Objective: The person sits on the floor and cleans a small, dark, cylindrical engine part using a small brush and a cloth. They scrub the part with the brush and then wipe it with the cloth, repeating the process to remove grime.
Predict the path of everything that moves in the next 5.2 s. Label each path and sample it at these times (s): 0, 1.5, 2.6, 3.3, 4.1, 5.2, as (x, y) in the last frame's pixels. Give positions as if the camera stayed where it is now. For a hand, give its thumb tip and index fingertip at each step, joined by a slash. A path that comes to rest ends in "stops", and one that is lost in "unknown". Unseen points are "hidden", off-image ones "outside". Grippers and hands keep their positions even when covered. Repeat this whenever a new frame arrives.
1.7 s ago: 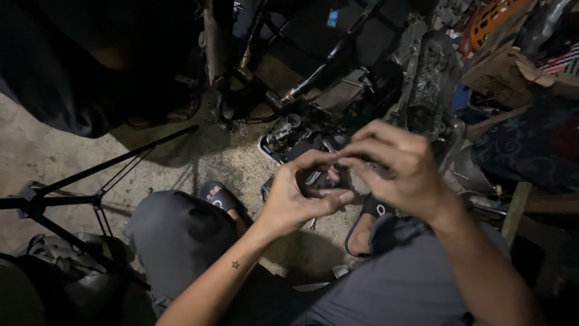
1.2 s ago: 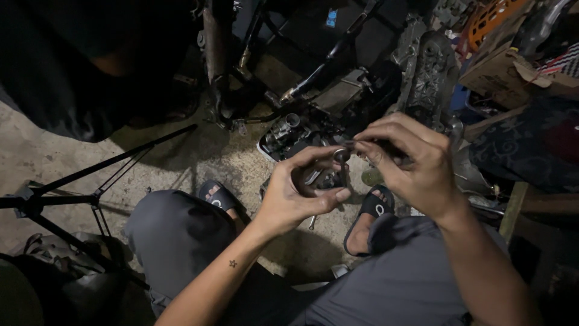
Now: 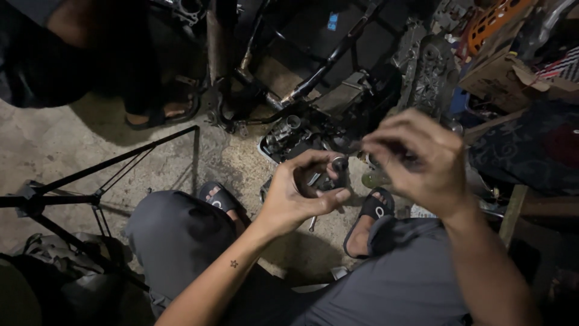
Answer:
small dark metal engine valve: (341, 170) (342, 178) (339, 161) (340, 163) (343, 170) (334, 159)
small thin dark cleaning tool: (356, 147) (340, 166) (349, 146) (347, 146) (338, 158) (356, 133)
left hand: (347, 197)/(340, 160) (355, 209)/(345, 170) (347, 189)/(337, 150) (344, 186)/(335, 153) (348, 191)/(341, 158) (339, 181)/(333, 145)
right hand: (368, 145)/(369, 143) (347, 159)/(346, 158) (352, 143)/(356, 137) (352, 146)/(354, 142) (357, 147)/(348, 146) (370, 131)/(367, 123)

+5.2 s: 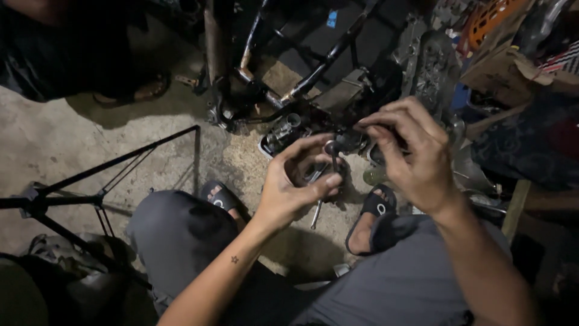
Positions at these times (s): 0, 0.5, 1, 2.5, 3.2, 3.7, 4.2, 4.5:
small dark metal engine valve: (333, 156) (334, 153) (331, 150) (317, 151) (321, 151) stops
small thin dark cleaning tool: (355, 129) (344, 136) (350, 131) (347, 147) (345, 150) (338, 156) (335, 160) (335, 159)
left hand: (338, 178)/(332, 142) (335, 176)/(332, 140) (330, 169)/(327, 138) (316, 151)/(320, 145) (318, 156)/(326, 150) (319, 159)/(323, 153) stops
right hand: (369, 127)/(365, 119) (349, 139)/(349, 132) (355, 136)/(358, 128) (359, 148)/(357, 140) (344, 166)/(350, 157) (360, 168)/(343, 159) (357, 170)/(339, 159) (356, 170)/(341, 160)

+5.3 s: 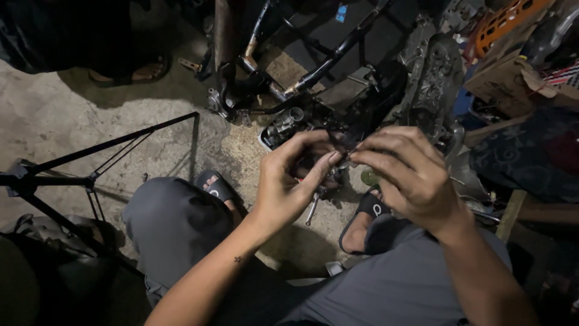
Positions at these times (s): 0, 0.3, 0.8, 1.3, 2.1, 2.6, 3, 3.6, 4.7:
small thin dark cleaning tool: (352, 152) (348, 155) (344, 155) (343, 156) (342, 158) (344, 160) (345, 158) hidden (346, 159)
left hand: (338, 158)/(335, 143) (336, 158)/(332, 147) (333, 159)/(330, 149) (328, 155)/(328, 151) (328, 156)/(328, 149) (327, 156)/(327, 149) (326, 157)/(327, 148) (329, 160)/(330, 149) (322, 155)/(324, 146)
right hand: (370, 156)/(359, 151) (348, 171)/(351, 161) (356, 174)/(349, 168) (358, 189)/(345, 165) (350, 209)/(340, 172) (353, 231)/(336, 177) (357, 183)/(346, 171) (349, 210)/(342, 172) (363, 183)/(354, 166)

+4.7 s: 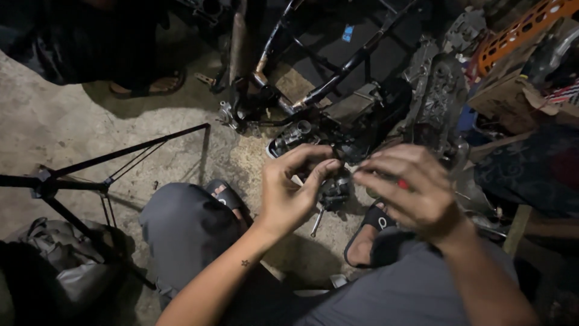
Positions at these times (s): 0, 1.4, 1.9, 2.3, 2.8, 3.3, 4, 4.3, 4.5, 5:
small thin dark cleaning tool: (355, 168) (352, 167) (352, 170) (374, 166) (351, 173) (351, 172) (351, 171) (352, 170) (356, 170) (366, 169)
right hand: (370, 190)/(362, 175) (364, 200)/(353, 184) (373, 209)/(355, 186) (383, 190)/(381, 174) (368, 205)/(352, 188) (355, 230)/(348, 188) (366, 211)/(349, 191) (369, 217)/(352, 190) (358, 221)/(349, 190) (383, 197)/(370, 178)

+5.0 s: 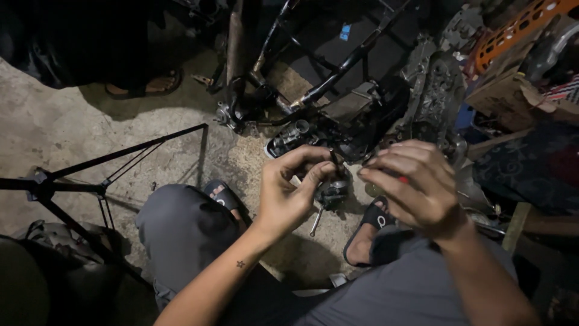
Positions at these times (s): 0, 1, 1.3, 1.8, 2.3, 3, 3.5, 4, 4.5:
small dark metal engine valve: (334, 160) (336, 160) (339, 163) (338, 160) (336, 160) (335, 155) (347, 158) (361, 167) (362, 171)
small thin dark cleaning tool: (364, 166) (372, 164) (366, 165) (357, 166) (347, 168) (364, 149) (369, 162) hidden hidden
left hand: (335, 161)/(338, 155) (336, 163)/(337, 154) (339, 165)/(338, 155) (341, 164)/(340, 156) (331, 164)/(333, 156) (326, 149)/(330, 150) (334, 154)/(329, 149) (346, 171)/(339, 155) (348, 184)/(347, 168)
right hand: (381, 193)/(367, 175) (387, 192)/(373, 176) (357, 219)/(352, 189) (353, 229)/(339, 198) (348, 207)/(343, 181) (380, 150)/(381, 145) (359, 170)/(365, 149) (367, 171)/(370, 154) (365, 177)/(369, 155)

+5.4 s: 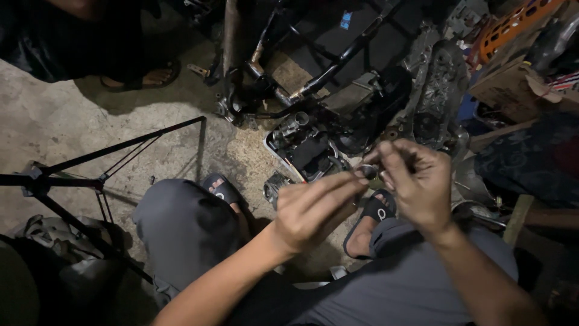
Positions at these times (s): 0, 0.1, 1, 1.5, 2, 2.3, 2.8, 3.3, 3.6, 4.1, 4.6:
small dark metal engine valve: (365, 172) (364, 170) (352, 157) (350, 158) (344, 151) (346, 153) (351, 155) (350, 154) (351, 154) (356, 161) (359, 163)
small thin dark cleaning tool: (379, 163) (380, 164) (357, 174) (359, 175) (366, 145) (367, 150) (362, 171) (372, 150) (369, 153) (364, 174) (375, 150)
left hand: (358, 198)/(365, 183) (356, 195)/(362, 178) (349, 163)/(346, 151) (348, 158)/(346, 147) (340, 154)/(343, 150) (343, 154)/(343, 148) (354, 162)/(351, 151) (349, 159)/(351, 149) (348, 157)/(351, 149) (359, 167)/(360, 158) (356, 164)/(356, 156)
right hand: (376, 148)/(369, 160) (387, 144)/(371, 159) (358, 159)/(365, 143) (358, 162)/(360, 145) (407, 141)/(364, 139) (371, 154)/(372, 149) (366, 155)/(368, 151) (381, 153)/(381, 149) (377, 154)/(380, 150) (368, 154)/(368, 152) (388, 154)/(387, 151)

